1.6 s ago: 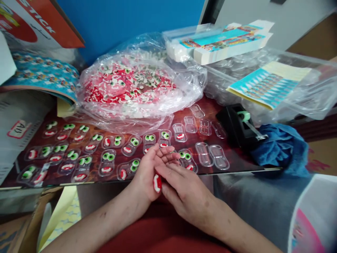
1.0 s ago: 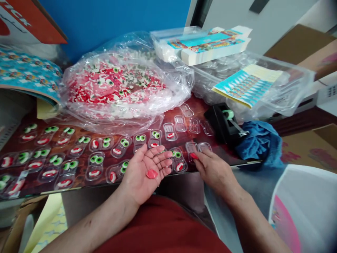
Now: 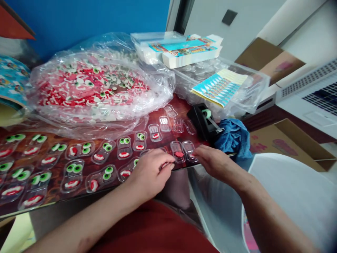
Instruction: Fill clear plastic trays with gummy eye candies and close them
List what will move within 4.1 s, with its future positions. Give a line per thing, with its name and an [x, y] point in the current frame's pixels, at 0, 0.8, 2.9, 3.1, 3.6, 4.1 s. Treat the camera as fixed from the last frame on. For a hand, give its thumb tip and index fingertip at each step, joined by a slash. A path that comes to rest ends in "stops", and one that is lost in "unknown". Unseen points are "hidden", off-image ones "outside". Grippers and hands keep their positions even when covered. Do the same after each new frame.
handful of gummy mouths and eyes: hidden hidden hidden [139, 87] [129, 80] [148, 135]
left hand: [174, 164]/[177, 164] [185, 154]/[186, 160] [138, 90]/[136, 88] [139, 87]/[137, 87] [128, 78]/[134, 77] [154, 125]/[154, 127]

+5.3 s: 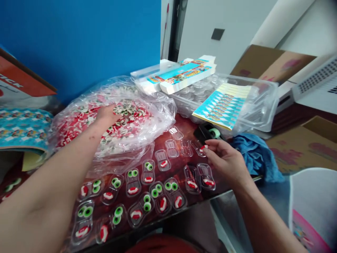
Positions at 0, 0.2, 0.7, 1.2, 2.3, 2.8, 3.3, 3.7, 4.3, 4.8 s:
handful of gummy mouths and eyes: [105, 124] [98, 117] [152, 170] [149, 182] [145, 188] [157, 186] [166, 194] [158, 191] [143, 183] [143, 187]
red and white gummy mouth: [203, 148] [198, 151] [185, 153] stops
red and white gummy mouth: hidden hidden hidden hidden hidden [164, 179] [189, 164] [203, 156] [206, 158] [206, 158]
left hand: [118, 106]/[115, 106] [101, 106]/[108, 108] [146, 150]/[161, 154] [156, 167]/[159, 166] [152, 177]/[153, 166] [162, 172]/[167, 165] [174, 175]/[179, 173] [164, 171]/[168, 170] [139, 159]/[152, 159] [142, 164]/[153, 163]
right hand: [203, 150]/[204, 146] [199, 149]/[199, 149] [186, 152]/[184, 153] [174, 149]/[170, 151] [176, 151]/[174, 153] [176, 174]/[173, 177] [204, 152]/[202, 155] [208, 158]/[205, 161] [155, 168]/[152, 171] [194, 170]/[194, 174]

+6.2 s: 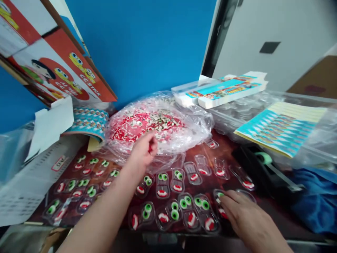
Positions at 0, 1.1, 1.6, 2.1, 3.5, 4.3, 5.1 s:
handful of green gummy eyes: hidden hidden [165, 127] [155, 127] [203, 206] [217, 220] [212, 194]
left hand: [156, 133]/[161, 136] [170, 114]/[168, 112] [172, 117]/[170, 116] [156, 117]/[160, 120] [216, 194]/[211, 186] [229, 205]/[233, 202] [225, 191]/[221, 180]

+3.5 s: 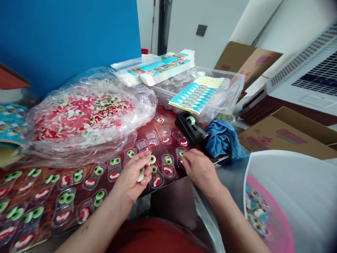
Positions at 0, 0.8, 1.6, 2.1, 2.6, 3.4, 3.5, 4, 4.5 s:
handful of green gummy eyes: [143, 171] [153, 177] [152, 159] [152, 163] [145, 165] [140, 172] [136, 167] [132, 161] [136, 165]
green gummy eye: hidden hidden hidden hidden [147, 155] [158, 146] [166, 131] [162, 133] [162, 133]
left hand: [153, 158]/[150, 153] [161, 162]/[165, 158] [160, 153]/[159, 145] [156, 147]/[159, 149] [151, 150]/[153, 146] [143, 147]/[153, 150] [139, 146]/[146, 148] [129, 143]/[139, 142] [139, 150]/[144, 151]
right hand: [184, 155]/[182, 160] [178, 152]/[176, 151] [176, 134]/[173, 136] [180, 133]/[178, 136] [180, 131]/[178, 134] [160, 143]/[158, 145] [167, 133]/[166, 135] [144, 150]/[141, 151] [141, 165]/[137, 167]

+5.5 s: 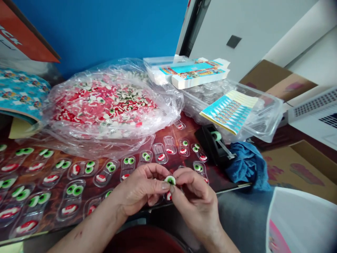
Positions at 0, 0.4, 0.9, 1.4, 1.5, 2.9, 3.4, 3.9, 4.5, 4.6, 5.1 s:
green gummy eye: hidden [165, 198] [175, 188] [184, 179] [192, 157] [175, 138] [172, 141] stops
green gummy eye: hidden hidden hidden [126, 143] [133, 148] [157, 142] [164, 141] [169, 139] stops
left hand: [172, 185]/[168, 177] [160, 179]/[156, 174] [168, 192]/[162, 187] [136, 144]/[130, 150] [141, 144]/[136, 146] [161, 139]/[165, 133] [167, 140]/[172, 134] [170, 140]/[174, 138] [132, 100]/[131, 98] [137, 98]/[135, 95] [142, 99]/[141, 98]
right hand: [172, 185]/[177, 184] [176, 210]/[172, 217] unknown

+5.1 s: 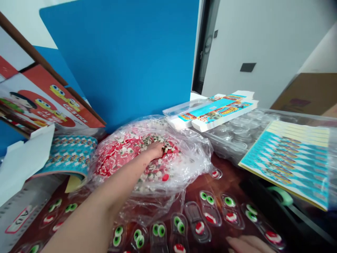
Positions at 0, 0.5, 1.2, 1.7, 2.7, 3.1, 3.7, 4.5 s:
handful of green gummy eyes: [165, 149] [140, 150] outside outside outside outside outside hidden
left hand: [165, 144]/[164, 142] [139, 141]/[144, 142] outside outside outside outside/[155, 252] outside/[150, 249] [138, 148]/[132, 139]

